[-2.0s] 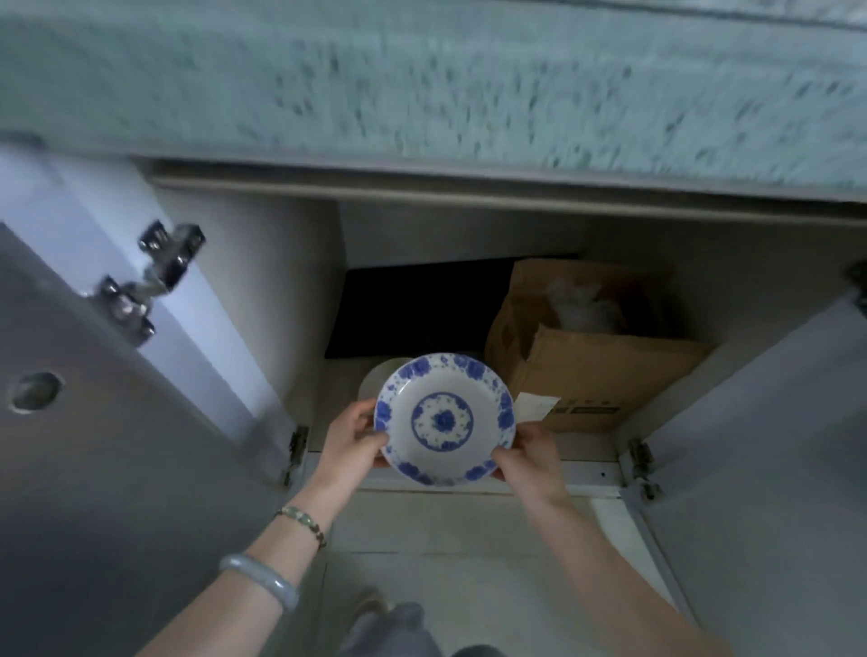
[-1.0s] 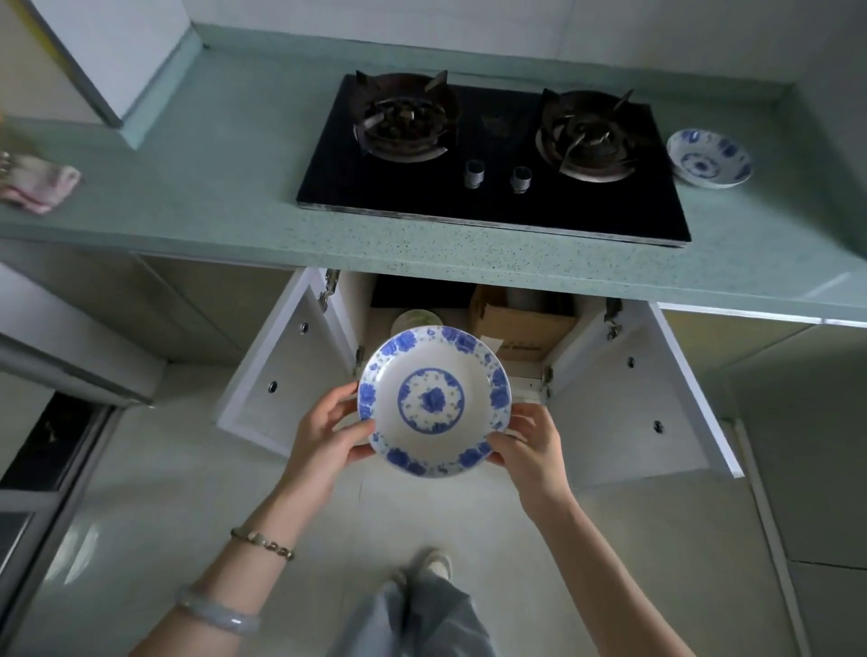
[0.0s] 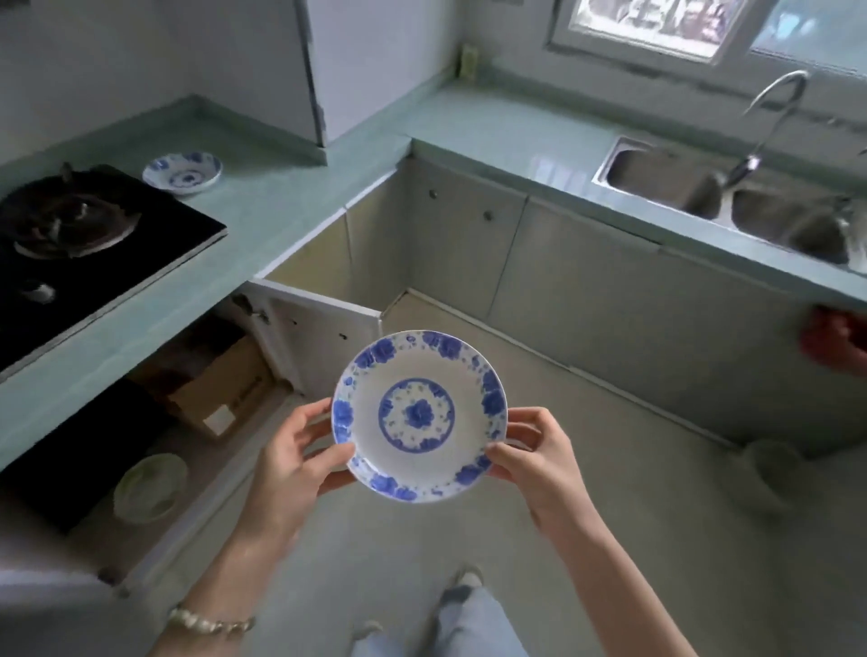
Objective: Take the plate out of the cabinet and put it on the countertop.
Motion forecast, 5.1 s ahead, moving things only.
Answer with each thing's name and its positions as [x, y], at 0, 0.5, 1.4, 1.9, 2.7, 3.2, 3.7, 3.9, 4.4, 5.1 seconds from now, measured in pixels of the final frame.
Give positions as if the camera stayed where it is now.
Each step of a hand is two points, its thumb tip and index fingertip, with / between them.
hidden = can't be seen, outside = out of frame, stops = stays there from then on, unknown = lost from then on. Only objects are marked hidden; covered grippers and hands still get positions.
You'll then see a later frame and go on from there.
blue floral plate: [419, 416] [585, 376] [603, 241] [552, 174] [416, 144] [303, 142] [251, 133] [241, 134] [238, 138] [240, 149]
left hand: [353, 447]/[342, 406] [526, 382]/[527, 347] [564, 244]/[562, 220] [522, 180]/[518, 160] [413, 155]/[396, 140] [296, 156]/[273, 146] [238, 143]/[216, 133] [230, 147]/[209, 145] [234, 143]/[226, 145] [239, 158]/[231, 158]
right hand: [481, 448]/[494, 422] [642, 422]/[658, 401] [645, 265]/[652, 250] [586, 187]/[593, 175] [448, 138]/[442, 127] [336, 128]/[330, 118] [283, 126]/[276, 110] [271, 124]/[260, 111] [265, 143]/[259, 140] [266, 152]/[260, 148]

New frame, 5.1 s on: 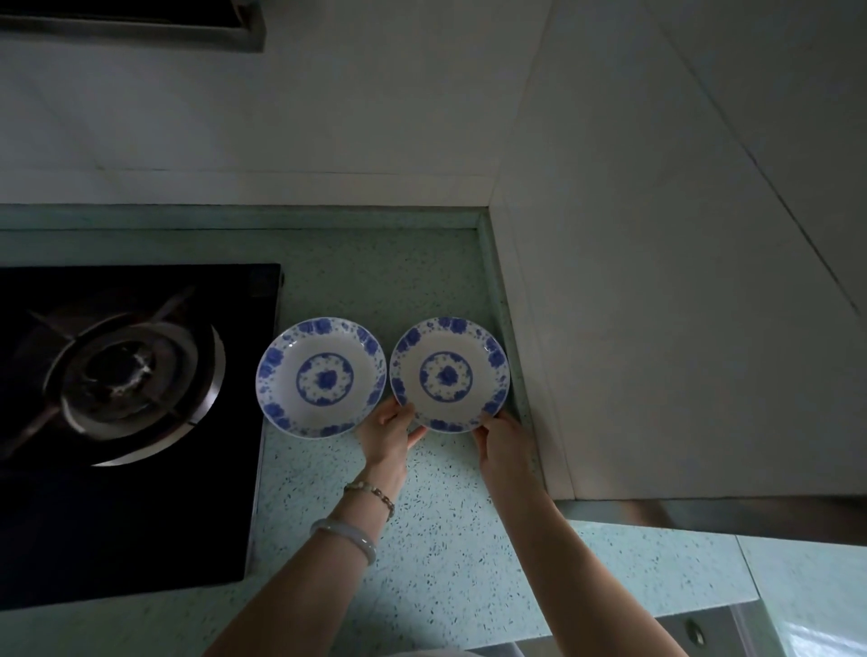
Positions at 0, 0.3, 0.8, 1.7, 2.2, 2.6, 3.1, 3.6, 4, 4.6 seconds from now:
left hand: [422, 407]/[416, 392] [415, 404]/[414, 394] [377, 424]/[368, 366] outside unknown
right hand: [472, 421]/[476, 400] [473, 419]/[473, 401] [458, 444]/[487, 374] outside outside unknown

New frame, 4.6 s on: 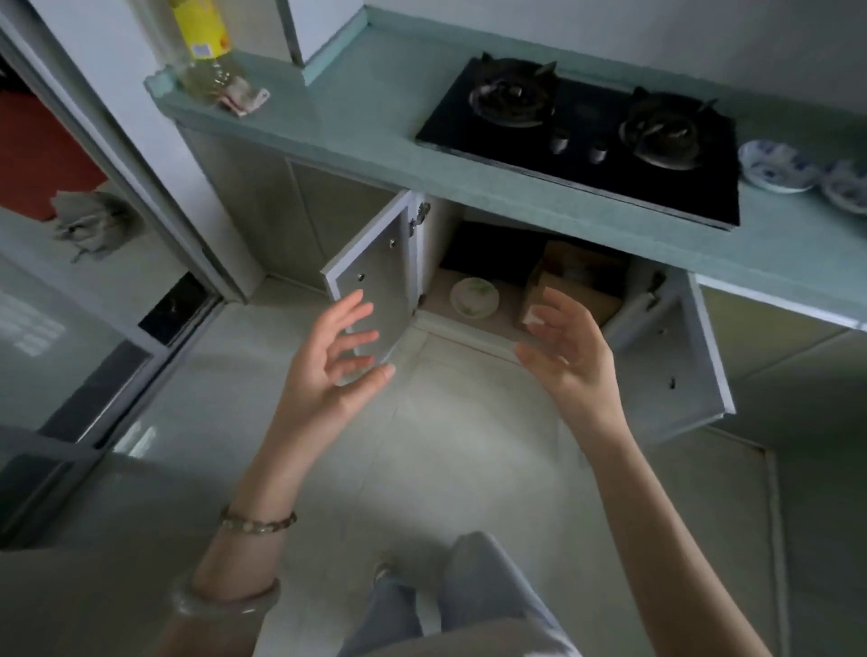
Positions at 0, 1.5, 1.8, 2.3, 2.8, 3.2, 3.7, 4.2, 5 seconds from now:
white plate with green leaves: [474, 298] [474, 298] [474, 298] [474, 298] [474, 299] [474, 299] [474, 297] [484, 297] [505, 288]
left hand: [390, 367]/[366, 296] [459, 279]/[457, 258] [460, 292]/[457, 275] [453, 296]/[447, 286] [457, 299]/[452, 296] [456, 302]/[454, 296] [455, 302]/[452, 292] [459, 299]/[455, 286] [461, 295]/[459, 271]
right hand: [516, 348]/[542, 294] [495, 280]/[507, 268] [488, 299]/[497, 290] [486, 306]/[497, 301] [489, 308]/[495, 306] [488, 306]/[494, 305] [496, 302]/[500, 303] [511, 307]/[513, 302] [550, 313]/[554, 302]

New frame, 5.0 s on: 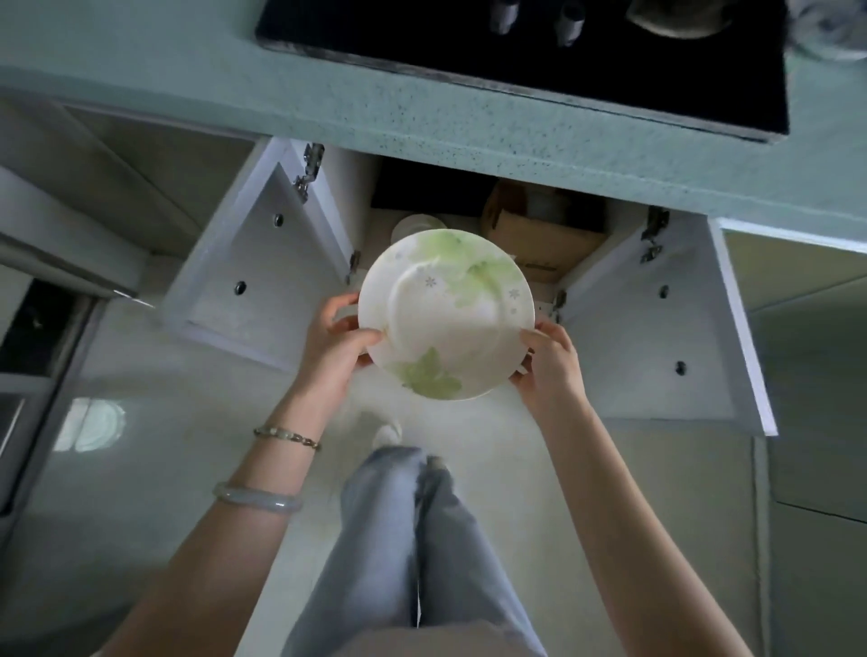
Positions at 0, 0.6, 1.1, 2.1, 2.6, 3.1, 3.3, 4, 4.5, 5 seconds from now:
white plate with green leaves: [446, 314] [581, 468] outside outside outside [858, 127] [836, 132] [845, 118] [834, 126] [841, 124]
left hand: [378, 339]/[366, 298] [415, 426]/[437, 384] outside outside outside [788, 148]/[782, 144] [772, 154]/[752, 155] [775, 149]/[768, 140] [780, 149]/[759, 142] [781, 142]/[757, 133]
right hand: [519, 340]/[523, 323] [720, 544]/[738, 521] outside outside outside outside outside outside outside outside

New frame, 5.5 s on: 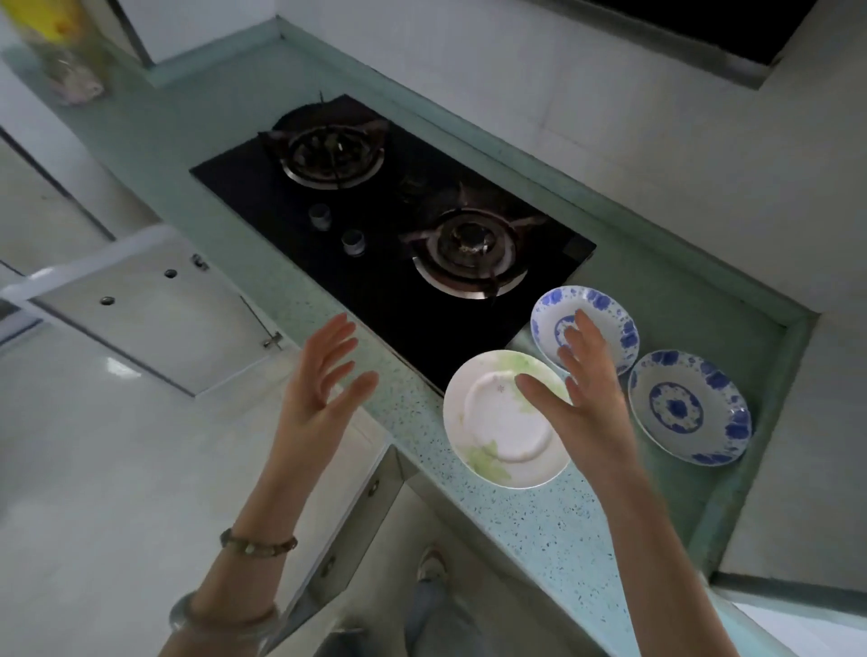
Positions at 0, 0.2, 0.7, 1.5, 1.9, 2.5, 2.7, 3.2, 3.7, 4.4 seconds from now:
left hand: [374, 374]/[353, 318] [274, 412]/[222, 326] outside outside outside outside outside [10, 321]/[37, 284] [177, 326]/[190, 304] [289, 348]/[295, 332]
right hand: [517, 377]/[571, 309] [402, 400]/[469, 295] outside outside outside outside outside [36, 364]/[101, 349] [194, 356]/[232, 347] [299, 363]/[320, 358]

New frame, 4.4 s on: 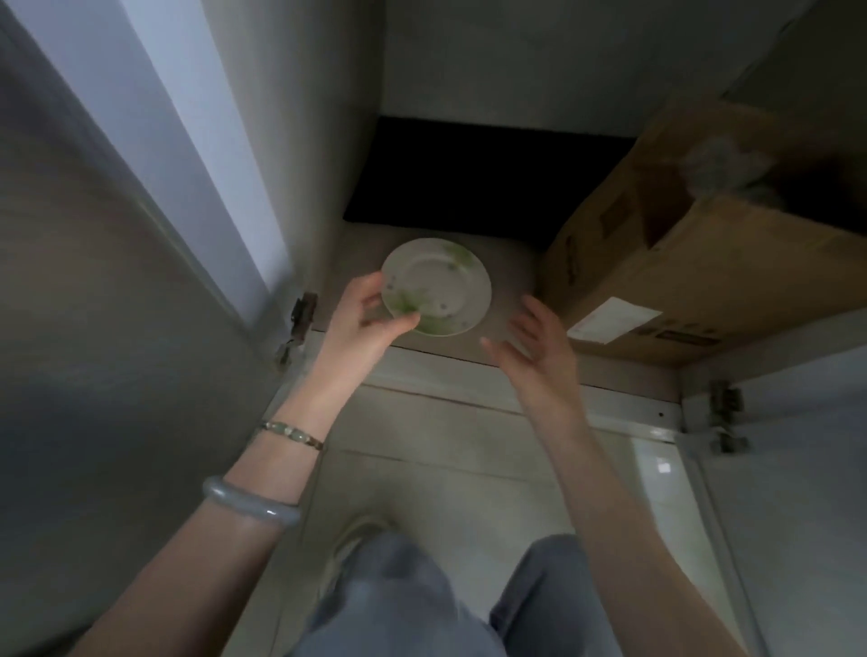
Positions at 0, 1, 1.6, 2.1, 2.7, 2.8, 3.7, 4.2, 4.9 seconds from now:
white plate with green leaves: [436, 286] [434, 289] [447, 313] [496, 276] outside hidden hidden hidden hidden
left hand: [417, 313]/[392, 270] [390, 300]/[391, 286] [382, 330]/[387, 311] [389, 279]/[381, 246] [404, 596]/[394, 365] unknown
right hand: [483, 336]/[519, 294] [481, 304]/[479, 300] [513, 325]/[511, 313] [599, 296]/[595, 281] outside unknown

